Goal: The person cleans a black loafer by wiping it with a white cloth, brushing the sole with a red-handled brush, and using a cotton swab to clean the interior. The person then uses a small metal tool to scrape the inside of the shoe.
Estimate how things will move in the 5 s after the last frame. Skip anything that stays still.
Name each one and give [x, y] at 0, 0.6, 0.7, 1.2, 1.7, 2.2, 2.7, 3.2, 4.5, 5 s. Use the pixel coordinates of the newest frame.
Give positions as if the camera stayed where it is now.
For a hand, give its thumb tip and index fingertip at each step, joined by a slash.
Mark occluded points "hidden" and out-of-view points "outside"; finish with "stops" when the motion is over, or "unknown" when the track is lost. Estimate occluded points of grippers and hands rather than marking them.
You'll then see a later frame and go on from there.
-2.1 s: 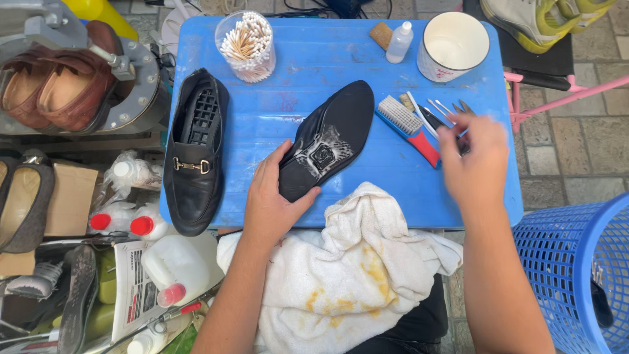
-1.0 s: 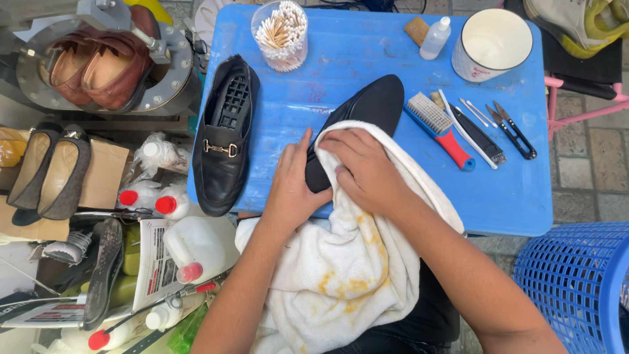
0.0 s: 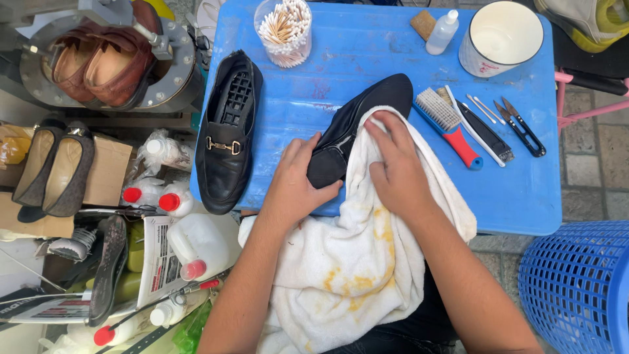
white towel with yellow stains: [356, 241] [351, 259] [351, 259] [354, 259] [353, 266] [352, 253] [347, 251] stops
left hand: [338, 185]/[318, 133] [342, 182]/[321, 138] [343, 182]/[322, 139] [339, 183]/[321, 139] [335, 184]/[321, 130] [332, 190]/[328, 131] [334, 192]/[321, 122] stops
right hand: [380, 163]/[367, 123] [352, 199]/[354, 169] [348, 202]/[348, 179] [363, 187]/[357, 165] [348, 206]/[343, 183] [367, 176]/[364, 141] [356, 156]/[355, 141] [349, 164]/[348, 149] [337, 163]/[339, 148] [341, 162]/[337, 157]

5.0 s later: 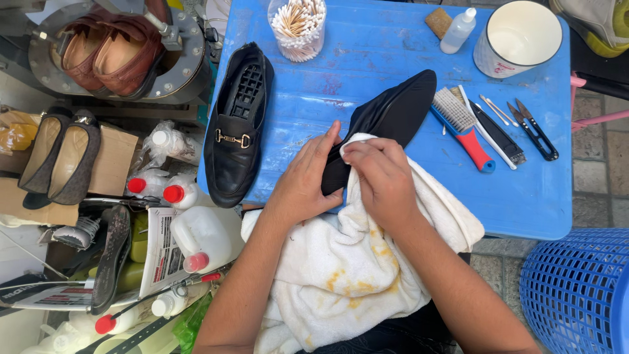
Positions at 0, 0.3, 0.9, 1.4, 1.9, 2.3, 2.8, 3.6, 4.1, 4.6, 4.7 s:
white towel with yellow stains: [354, 254] [357, 253] [359, 258] [355, 263] [352, 259] [356, 254] [349, 257] [340, 252] [336, 252] [350, 260] [349, 257]
left hand: [345, 194]/[335, 119] [343, 193]/[336, 118] [342, 181]/[336, 138] [344, 181]/[337, 138] [344, 185]/[341, 141] [344, 187]/[345, 144] stops
right hand: [353, 162]/[349, 157] [348, 164]/[345, 159] [374, 165]/[383, 152] [365, 166]/[369, 162] [372, 170]/[393, 139] [379, 164]/[395, 161] [368, 166]/[377, 152] [365, 155]/[370, 145] [360, 149]/[362, 135] [369, 175]/[373, 164] [370, 167]/[374, 158]

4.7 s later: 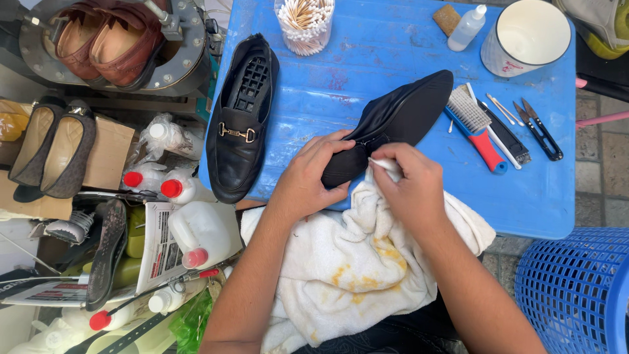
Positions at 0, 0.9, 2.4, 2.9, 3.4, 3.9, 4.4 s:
black loafer: [388, 125] [387, 119] [380, 112] [348, 178] [331, 143] [322, 142] [334, 143]
white towel with yellow stains: [360, 256] [357, 248] [388, 279] stops
blue scrub brush with red handle: [476, 129] [476, 129] [476, 129] [476, 129] [476, 129] [471, 138] [523, 112]
left hand: [347, 185]/[349, 143] [344, 182]/[342, 140] [370, 171]/[333, 109] [346, 210]/[380, 141] [338, 168]/[321, 114] [337, 157]/[311, 114] [338, 166]/[334, 112]
right hand: [374, 164]/[378, 156] [383, 137]/[390, 136] [411, 141]/[400, 124] [366, 174]/[351, 161] [484, 156]/[499, 138] [470, 167]/[493, 147] [547, 134]/[542, 129]

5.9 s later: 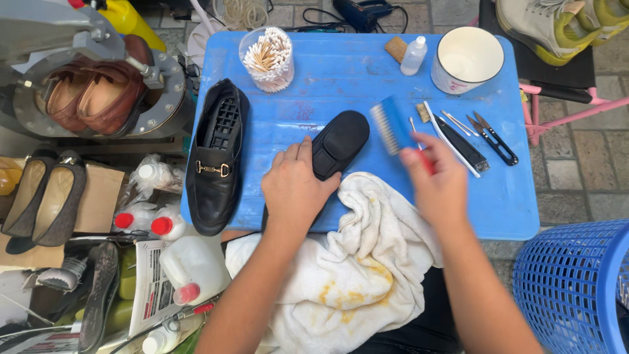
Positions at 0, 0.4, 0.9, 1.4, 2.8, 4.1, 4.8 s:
blue scrub brush with red handle: [404, 140] [364, 153] [378, 139] [363, 150] [364, 171] [352, 151] [361, 147]
right hand: [404, 154]/[412, 137] [358, 165]/[375, 153] [370, 149]/[388, 138] [361, 166]/[376, 152] [361, 185]/[374, 172] [346, 168]/[359, 138] [353, 159]/[361, 138]

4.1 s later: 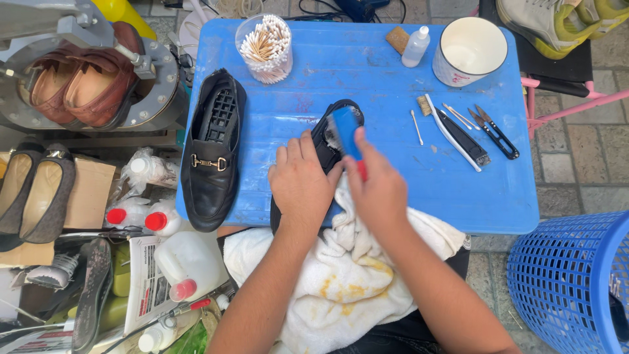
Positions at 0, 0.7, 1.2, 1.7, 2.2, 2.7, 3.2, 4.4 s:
blue scrub brush with red handle: [352, 144] [361, 139] [368, 139] [360, 154] [370, 160] [352, 147] [357, 143] [358, 137]
left hand: [345, 164]/[306, 131] [344, 164]/[307, 134] [345, 166]/[310, 148] [345, 164]/[310, 143] stops
right hand: [346, 161]/[360, 130] [353, 152]/[361, 130] [361, 152]/[370, 129] [357, 172]/[364, 145] [365, 175]/[373, 150] [346, 165]/[354, 136] [351, 159]/[356, 133] [354, 152]/[361, 129]

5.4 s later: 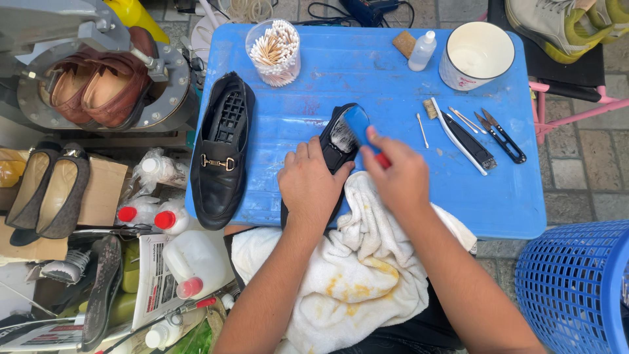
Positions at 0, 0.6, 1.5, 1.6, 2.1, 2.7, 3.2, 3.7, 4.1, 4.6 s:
blue scrub brush with red handle: [367, 138] [372, 146] [369, 142] [360, 150] [379, 139] [378, 139] [364, 148] [373, 144] [376, 137] [350, 142]
right hand: [362, 148]/[370, 129] [367, 156]/[375, 137] [365, 155]/[372, 134] [360, 166]/[363, 146] [373, 151]/[381, 132] [372, 151]/[381, 133] [358, 161]/[366, 141] [368, 156]/[377, 139] [370, 149]/[378, 133] [345, 156]/[351, 133]

